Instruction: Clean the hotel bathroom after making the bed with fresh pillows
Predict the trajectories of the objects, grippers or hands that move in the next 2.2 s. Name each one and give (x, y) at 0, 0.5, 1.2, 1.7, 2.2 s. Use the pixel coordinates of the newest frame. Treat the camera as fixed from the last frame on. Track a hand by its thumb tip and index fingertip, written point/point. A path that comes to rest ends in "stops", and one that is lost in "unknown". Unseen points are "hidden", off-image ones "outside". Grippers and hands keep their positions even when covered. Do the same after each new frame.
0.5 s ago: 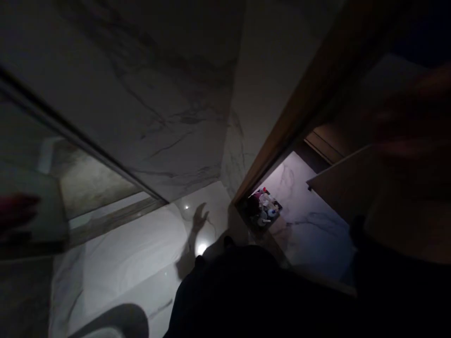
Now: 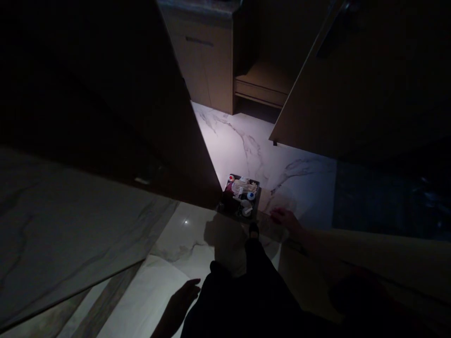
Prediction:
clear plastic bag: hidden hidden (234, 181) (236, 177) (229, 210)
left hand: (200, 287)/(202, 281) (229, 208)/(230, 207) (238, 199)/(239, 200) (235, 182)/(235, 184) (216, 213)/(219, 222)
right hand: (271, 213)/(271, 215) (246, 188)/(244, 186) (238, 181)/(237, 181) (239, 184)/(237, 185) (236, 197)/(237, 200)

